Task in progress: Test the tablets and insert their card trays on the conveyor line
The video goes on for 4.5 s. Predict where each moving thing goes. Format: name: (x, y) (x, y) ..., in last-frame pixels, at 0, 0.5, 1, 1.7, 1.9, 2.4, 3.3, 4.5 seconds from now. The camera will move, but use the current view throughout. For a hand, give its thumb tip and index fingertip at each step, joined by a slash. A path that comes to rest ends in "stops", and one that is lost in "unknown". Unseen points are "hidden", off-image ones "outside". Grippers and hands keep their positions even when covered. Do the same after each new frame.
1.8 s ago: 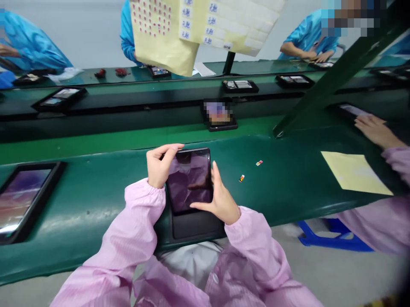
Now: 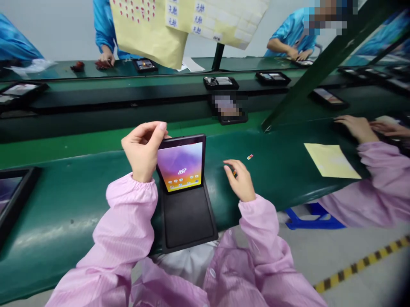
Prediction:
black tablet with colorful screen: (182, 164) (183, 168) (178, 171) (172, 172) (171, 172) (170, 171) (181, 163) (191, 152)
black plastic tray: (188, 209) (188, 209) (188, 209) (188, 209) (188, 209) (188, 209) (187, 207) (206, 186)
small card with orange tab: (234, 173) (232, 173) (173, 137) (172, 150) (172, 149) (172, 148) (170, 130) (178, 129)
left hand: (165, 124)/(165, 127) (162, 132)/(161, 139) (161, 139)/(162, 146) (159, 142)/(159, 147) (155, 141)/(157, 147) (156, 141)/(158, 146) (155, 143)/(162, 137) unknown
right hand: (225, 167)/(222, 163) (231, 168)/(238, 170) (177, 137)/(182, 133) (169, 145)/(174, 149) (159, 148)/(171, 151) (158, 155)/(167, 151) (195, 149)/(195, 142) (211, 160)/(212, 142)

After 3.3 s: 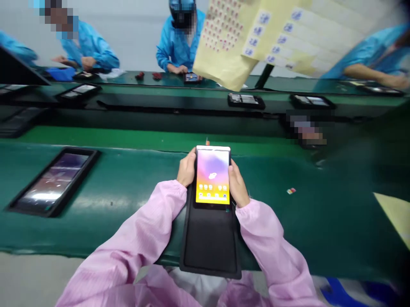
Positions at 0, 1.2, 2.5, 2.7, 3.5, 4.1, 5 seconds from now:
black tablet with colorful screen: (213, 177) (224, 167) stops
black plastic tray: (211, 226) (229, 206) stops
black tablet with colorful screen: (55, 180) hidden (188, 200) (190, 197) (157, 239) (134, 257) (179, 202)
black plastic tray: (74, 185) hidden (180, 237) (184, 215) stops
small white card with red tab: (291, 190) (291, 190) (293, 190) (290, 190) (162, 214) (158, 227) (174, 161)
right hand: (233, 167)/(231, 159) (249, 184)/(252, 164) (296, 188)/(298, 189) (291, 183)/(297, 189) (170, 211)/(170, 213) (162, 230)/(166, 233) (239, 167)/(234, 160)

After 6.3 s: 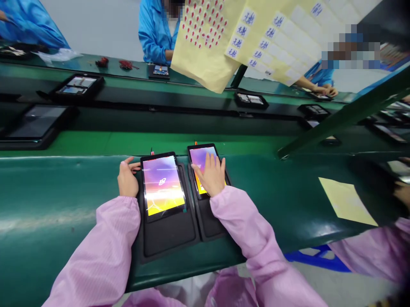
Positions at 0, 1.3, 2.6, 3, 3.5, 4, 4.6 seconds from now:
black tablet with colorful screen: (204, 168) (204, 168) (204, 168) (204, 168) (209, 171) (216, 180) (217, 125)
black plastic tray: (211, 217) (211, 217) (211, 217) (211, 217) (211, 217) (219, 211) (219, 139)
black tablet with colorful screen: (163, 185) (168, 176) stops
film-covered tablet in black tray: (35, 124) (35, 124) (35, 124) (35, 124) (35, 124) (35, 124) (118, 128)
small card with orange tab: (195, 143) (195, 143) hidden (227, 143) (251, 168) stops
left hand: (121, 162)/(134, 158) (191, 186)/(180, 163) (203, 201)/(196, 182) (184, 182)/(172, 167) (194, 141)/(190, 149) (195, 140)/(194, 140) (100, 141)/(90, 141)
right hand: (194, 165)/(208, 155) (194, 188)/(198, 177) (195, 142)/(198, 144) (223, 138)/(226, 143) (224, 200)/(238, 168) (216, 223)/(242, 194) (204, 156)/(217, 141)

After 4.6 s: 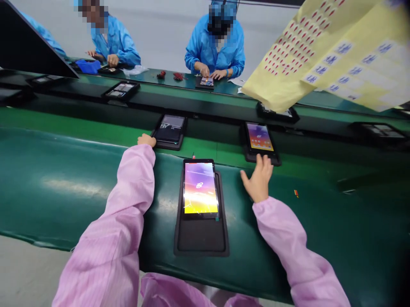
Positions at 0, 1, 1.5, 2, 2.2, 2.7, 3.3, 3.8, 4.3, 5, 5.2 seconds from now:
black tablet with colorful screen: (259, 138) (378, 165) stops
black plastic tray: (261, 154) (367, 173) stops
black tablet with colorful screen: (200, 188) (231, 199) (255, 211) (254, 210) (254, 210) (259, 227) (260, 222) (259, 225) (278, 225) (307, 238) (306, 237)
black plastic tray: (201, 229) (235, 243) (252, 258) (257, 260) (257, 260) (275, 286) (293, 274) (303, 283) (286, 284) (302, 290) (302, 290)
film-covered tablet in black tray: (170, 130) (171, 203) (175, 200) (179, 197) stops
small white card with red tab: (193, 157) (216, 165) (237, 172) (235, 170) (234, 170) (219, 186) (223, 190) (222, 189) (246, 179) (282, 197) (286, 195)
left hand: (154, 138)/(147, 137) (147, 232)/(145, 229) unknown
right hand: (242, 169)/(260, 156) (254, 213)/(257, 199) (274, 227)/(269, 216) (247, 230)/(243, 215) (256, 217)/(250, 207) (270, 239)/(271, 216) (229, 241)/(244, 216) (243, 246)/(257, 222) (284, 229)/(279, 212) (294, 200)/(289, 203) (294, 203)/(292, 203)

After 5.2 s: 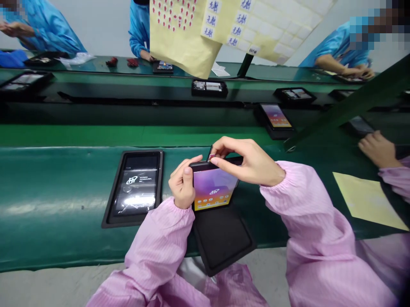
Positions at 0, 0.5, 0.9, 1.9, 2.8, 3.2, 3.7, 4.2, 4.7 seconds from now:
black tablet with colorful screen: (215, 186) (206, 186) (207, 186) (208, 178) (208, 178) (208, 178) (212, 176) (212, 178) (210, 171)
black plastic tray: (222, 232) (222, 232) (224, 232) (206, 222) (206, 222) (206, 222) (234, 208) (237, 213) (212, 207)
small white card with red tab: (212, 157) (246, 160) (258, 173) (258, 173) (258, 173) (258, 173) (258, 173) (258, 173) hidden
left hand: (186, 167)/(200, 158) (176, 159)/(184, 155) (180, 160)/(187, 166) (184, 171)/(178, 164) (213, 240)/(195, 203) (219, 240)/(196, 205) (224, 247)/(222, 220) (216, 240)/(215, 215) (209, 227)/(191, 199)
right hand: (212, 160)/(214, 161) (249, 153)/(250, 159) (254, 190)/(266, 174) (206, 213)/(223, 179) (195, 207)/(201, 185) (204, 206)/(207, 189) (186, 187)/(205, 173) (192, 204)/(206, 187) (211, 137)/(210, 143)

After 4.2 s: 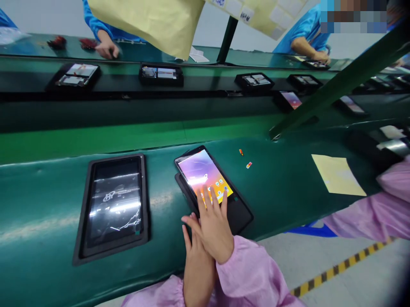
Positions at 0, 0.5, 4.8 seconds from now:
black tablet with colorful screen: (204, 179) (200, 170) hidden
black plastic tray: (236, 215) (208, 211) hidden
left hand: (216, 244)/(212, 220) (207, 233)/(183, 208) outside
right hand: (186, 214)/(198, 190) (198, 133)/(197, 139) unknown

